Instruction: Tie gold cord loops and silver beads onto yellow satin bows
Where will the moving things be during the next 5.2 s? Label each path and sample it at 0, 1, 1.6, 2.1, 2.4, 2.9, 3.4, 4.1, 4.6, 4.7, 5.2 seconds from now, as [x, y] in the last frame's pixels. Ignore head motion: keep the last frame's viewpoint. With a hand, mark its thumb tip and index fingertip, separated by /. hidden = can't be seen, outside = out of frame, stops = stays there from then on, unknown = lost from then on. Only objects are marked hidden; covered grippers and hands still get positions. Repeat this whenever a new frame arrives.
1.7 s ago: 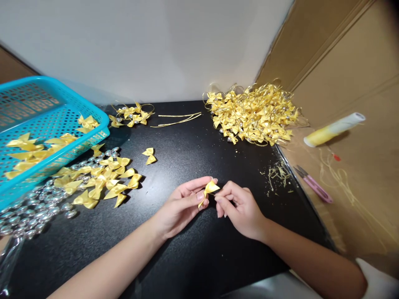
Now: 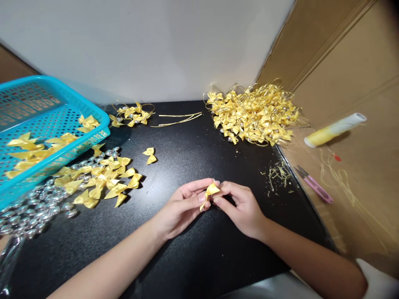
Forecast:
yellow satin bow: [209, 194] [214, 196] [220, 199] [201, 188] [198, 191] [199, 189] [198, 190] [199, 190] [200, 191] [201, 191] [206, 200]
thin gold thread loop: hidden hidden [227, 193] [214, 190] [207, 190] [208, 191] [209, 192] [209, 193] [209, 194] [211, 195] [217, 193]
left hand: [208, 199]/[212, 183] [212, 202]/[216, 186] [221, 206]/[226, 195] [203, 192]/[211, 180] [176, 148]/[177, 140] [171, 122]/[171, 126] unknown
right hand: [213, 199]/[215, 206] [214, 199]/[216, 203] [233, 188]/[231, 196] [224, 190]/[224, 187] [215, 201]/[214, 196] [215, 194]/[213, 191] [215, 198]/[215, 195] [215, 198]/[214, 193] [215, 199]/[214, 194] [216, 197]/[214, 193] [217, 198]/[217, 197]

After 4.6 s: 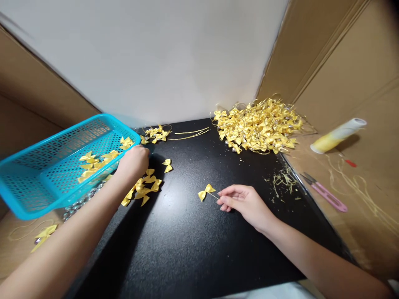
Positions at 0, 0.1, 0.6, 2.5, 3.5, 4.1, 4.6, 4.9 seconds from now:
yellow satin bow: [206, 193] [208, 193] [211, 200] [212, 201] [211, 199] stops
thin gold thread loop: [214, 196] [216, 197] [221, 195] [223, 204] [221, 201] stops
right hand: [219, 199]/[219, 196] [219, 198]/[219, 196] [220, 198]/[222, 199] [221, 198]/[226, 196] [220, 197]/[224, 197] [219, 199]/[221, 201] stops

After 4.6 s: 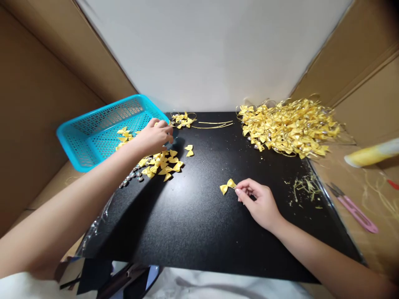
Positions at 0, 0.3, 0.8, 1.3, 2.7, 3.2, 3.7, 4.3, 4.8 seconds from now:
yellow satin bow: [228, 186] [228, 186] [233, 185] [233, 185] [236, 189] [233, 186] [235, 185] [236, 183] [234, 187]
silver bead: hidden hidden [229, 182] [230, 186] hidden hidden [234, 189] stops
thin gold thread loop: [235, 189] [235, 188] hidden hidden hidden hidden hidden [241, 185] [245, 189]
left hand: [169, 146]/[172, 146] [168, 144]/[164, 148] [230, 185]/[230, 184] [231, 189]/[227, 187] [213, 175]/[212, 177] [217, 174]/[217, 175] [232, 186]/[234, 177] [233, 187]/[236, 189] [233, 191]/[235, 189]
right hand: [236, 190]/[236, 195] [236, 189]/[237, 193] [236, 190]/[238, 194] [234, 192]/[235, 196] [231, 191]/[230, 189] [231, 192]/[229, 183] [237, 185]/[236, 191] [251, 179]/[249, 180] [259, 181]/[257, 182]

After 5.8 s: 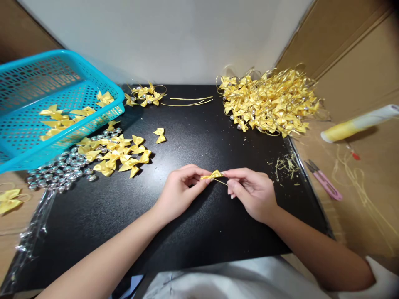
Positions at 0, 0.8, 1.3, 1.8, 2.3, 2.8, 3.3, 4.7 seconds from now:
yellow satin bow: [213, 175] [208, 178] [207, 181] [210, 183] [210, 182] [209, 183] [210, 184] [209, 180]
silver bead: [213, 180] [211, 175] [205, 185] hidden hidden hidden hidden hidden
thin gold thread loop: [221, 182] [223, 185] [218, 183] [215, 183] [214, 184] [214, 184] hidden hidden
left hand: [211, 181]/[213, 179] [209, 182]/[204, 177] [210, 187]/[212, 177] [211, 187]/[218, 179] [210, 189]/[219, 179] [210, 190]/[220, 179] [211, 190]/[222, 181] [208, 184]/[209, 172]
right hand: [229, 181]/[222, 177] [228, 182]/[229, 184] [226, 181]/[224, 186] [221, 186]/[221, 196] [222, 187]/[222, 197] [222, 187]/[222, 198] [222, 188]/[224, 200] [216, 183]/[213, 188]

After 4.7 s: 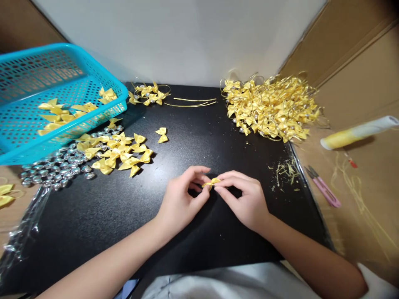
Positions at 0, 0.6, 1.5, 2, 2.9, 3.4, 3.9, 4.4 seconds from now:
yellow satin bow: [211, 183] [214, 181] [217, 185] [217, 183] [218, 186] [216, 189] [221, 186] [212, 176]
silver bead: hidden hidden hidden hidden [214, 191] [217, 190] [219, 189] [205, 174]
thin gold thread loop: hidden [217, 186] hidden hidden [218, 194] [224, 185] [231, 177] [224, 175]
left hand: [210, 186]/[211, 174] [210, 186]/[211, 189] [212, 190]/[213, 197] [211, 189]/[210, 195] [209, 191]/[213, 193] [214, 196]/[218, 201] [218, 189]/[218, 188] [206, 173]/[208, 171]
right hand: [218, 186]/[215, 190] [224, 188]/[221, 195] [223, 186]/[221, 197] [223, 188]/[221, 198] [213, 198]/[226, 196] [219, 186]/[219, 193] [254, 160]/[250, 165] [240, 163]/[240, 169]

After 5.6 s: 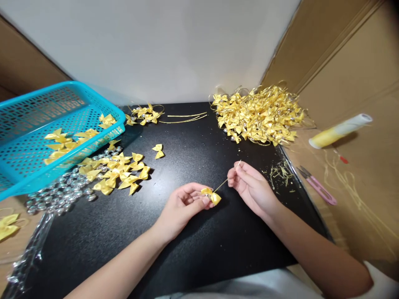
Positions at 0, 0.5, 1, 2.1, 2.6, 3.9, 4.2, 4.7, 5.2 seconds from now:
yellow satin bow: [211, 196] [216, 202] [214, 194] [213, 195] [214, 196] [210, 196] stops
thin gold thread loop: [221, 185] [213, 182] [209, 178] [210, 173] stops
gold cord length: [185, 120] [185, 120] [185, 120] [185, 120] [180, 122] [198, 172] [204, 177] [208, 182] [208, 186]
left hand: [212, 199]/[213, 195] [212, 205]/[217, 203] [211, 202]/[215, 195] [210, 204]/[215, 193] [210, 206]/[215, 197] [184, 177]/[184, 177] [191, 182]/[191, 186] [202, 182]/[198, 187] [199, 188]/[201, 194]
right hand: [235, 165]/[237, 171] [212, 167]/[212, 170] [206, 166]/[205, 164] [195, 121]/[196, 121] [198, 122]/[199, 121] [210, 173]/[211, 174] [220, 178]/[214, 182] [213, 184]/[219, 185] [212, 191]/[217, 190]

